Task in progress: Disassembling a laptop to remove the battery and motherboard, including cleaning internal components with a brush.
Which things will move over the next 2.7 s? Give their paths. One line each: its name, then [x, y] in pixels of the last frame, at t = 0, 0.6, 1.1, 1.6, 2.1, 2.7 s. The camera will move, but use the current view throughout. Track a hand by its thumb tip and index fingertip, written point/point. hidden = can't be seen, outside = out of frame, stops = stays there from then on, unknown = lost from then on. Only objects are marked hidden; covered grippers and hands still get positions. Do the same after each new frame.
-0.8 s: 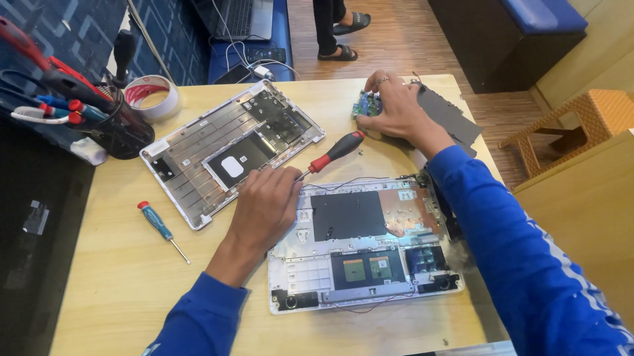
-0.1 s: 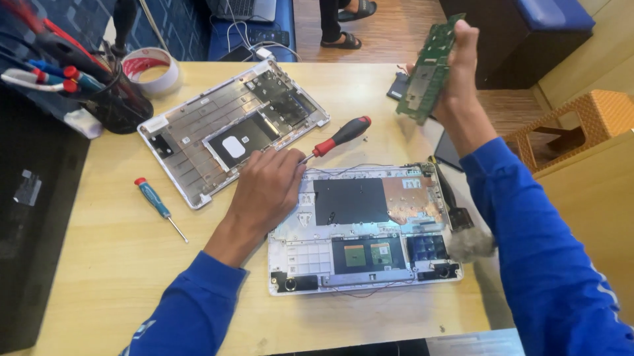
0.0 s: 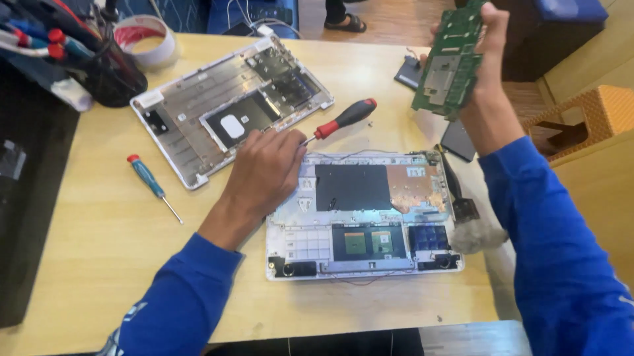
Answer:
green laptop motherboard: [451, 61] [460, 155] [448, 172] [443, 170] [425, 191] [364, 159]
red and black screwdriver: [336, 124] [350, 155] [365, 170] [365, 181] [374, 178] [389, 173]
left hand: [302, 147]/[301, 148] [315, 165]/[310, 168] [326, 184]/[329, 174] [345, 196]/[338, 183] [397, 253]/[382, 160] [359, 226]/[351, 137]
right hand: [488, 7]/[444, 20] [495, 96]/[442, 93] [496, 140]/[451, 117] [492, 153]/[472, 128] [442, 236]/[467, 167] [425, 188]/[417, 159]

